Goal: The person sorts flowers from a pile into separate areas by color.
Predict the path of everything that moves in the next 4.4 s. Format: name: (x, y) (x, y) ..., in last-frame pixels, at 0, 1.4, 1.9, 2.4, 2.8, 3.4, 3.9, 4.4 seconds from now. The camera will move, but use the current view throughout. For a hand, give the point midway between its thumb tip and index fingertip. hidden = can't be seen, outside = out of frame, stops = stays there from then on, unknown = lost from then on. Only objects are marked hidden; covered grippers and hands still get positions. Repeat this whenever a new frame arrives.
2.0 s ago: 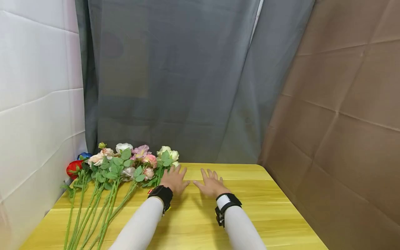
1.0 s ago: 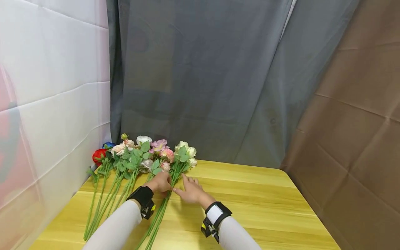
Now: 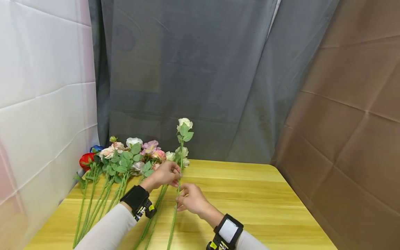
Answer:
cream rose with long stem: (180, 175) (290, 175) (291, 182) (292, 189) (293, 194) stops
cream rose with long stem: (166, 183) (167, 184) (166, 184) (168, 183) (172, 181) (192, 175) (207, 171) (212, 172)
left hand: (185, 176) (166, 192) (165, 194) (167, 192) (171, 187) (194, 181) (211, 180) (218, 180)
right hand: (181, 194) (297, 200) unknown

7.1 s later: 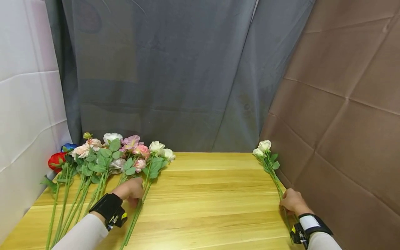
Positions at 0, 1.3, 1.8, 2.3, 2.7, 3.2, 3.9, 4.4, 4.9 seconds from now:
cream rose with leafy stem: hidden (175, 177) (190, 174) (197, 176) (224, 175) (255, 174) (269, 182) (269, 186) (268, 186)
right hand: (289, 204) (214, 194) (193, 206) (202, 208) (229, 202) (262, 196) (283, 199) (281, 201) (268, 195)

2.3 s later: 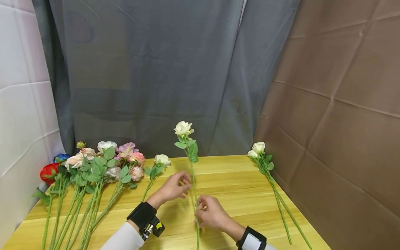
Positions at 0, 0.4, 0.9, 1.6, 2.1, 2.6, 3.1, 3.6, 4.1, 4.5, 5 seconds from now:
cream rose with leafy stem: (194, 179) (220, 177) (251, 175) (265, 182) (265, 186) stops
cream rose with shorter stem: (148, 188) (148, 188) (148, 188) (147, 194) (146, 193) (152, 189) (165, 181) (181, 175) (189, 174) (191, 173) (207, 167)
left hand: (194, 184) (163, 186) (146, 195) (144, 205) (144, 206) (149, 206) (165, 194) (183, 191) (193, 191) (195, 191) (186, 199)
right hand: (200, 212) (226, 204) (258, 196) (279, 198) (277, 201) (264, 195) (233, 193) (199, 207) (189, 217) (191, 217) (210, 206)

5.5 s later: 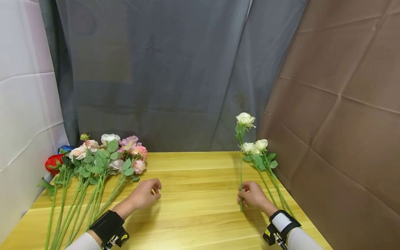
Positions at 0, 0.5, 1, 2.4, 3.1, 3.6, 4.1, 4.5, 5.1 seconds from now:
cream rose with shorter stem: (241, 160) (263, 164) (268, 169) stops
coral pink flower spray: (131, 165) (131, 165) (131, 165) (123, 167) (126, 151) (140, 152) (167, 151) (188, 153) (195, 153)
left hand: (165, 194) (157, 188) (149, 187) (124, 178) (131, 162) (144, 167) (169, 175) (189, 177) (201, 175)
right hand: (243, 193) (271, 192) (276, 196) (275, 190) (268, 189) (250, 188) (219, 193) (186, 205) (191, 204)

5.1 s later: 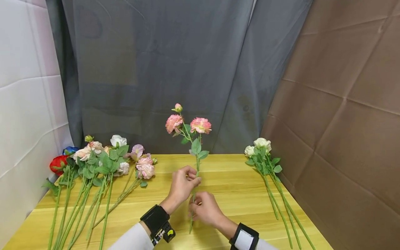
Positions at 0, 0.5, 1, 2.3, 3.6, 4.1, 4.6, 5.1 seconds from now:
coral pink flower spray: (198, 156) (208, 154) (233, 154) (239, 170) stops
pale pink flower spray: (136, 184) (136, 184) (136, 184) (136, 184) (132, 187) (141, 182) (152, 172) (160, 168)
left hand: (203, 177) (200, 186) (152, 187) (125, 197) (123, 200) (137, 199) (151, 193) (161, 189)
right hand: (193, 207) (209, 203) (235, 197) (261, 201) (258, 200) (257, 200) (260, 199) (254, 193)

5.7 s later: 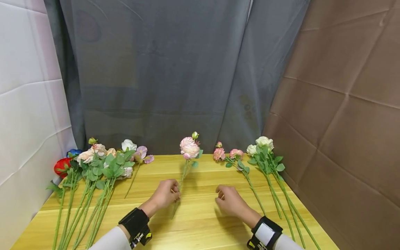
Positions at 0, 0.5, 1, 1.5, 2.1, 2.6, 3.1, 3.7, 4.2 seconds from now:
pale pink flower spray: (186, 169) (196, 169) (200, 167) (218, 162) (232, 165) (236, 170) stops
lilac flower with short stem: (140, 162) (140, 162) (140, 162) (140, 162) (140, 162) (140, 162) (138, 162) (140, 162) (150, 161)
left hand: (184, 192) (200, 192) (206, 192) (184, 193) (147, 189) (140, 185) (139, 185) (136, 180) (144, 187)
right hand: (220, 196) (198, 199) (205, 195) (223, 190) (240, 189) (248, 190) (248, 193) (249, 192) (244, 188)

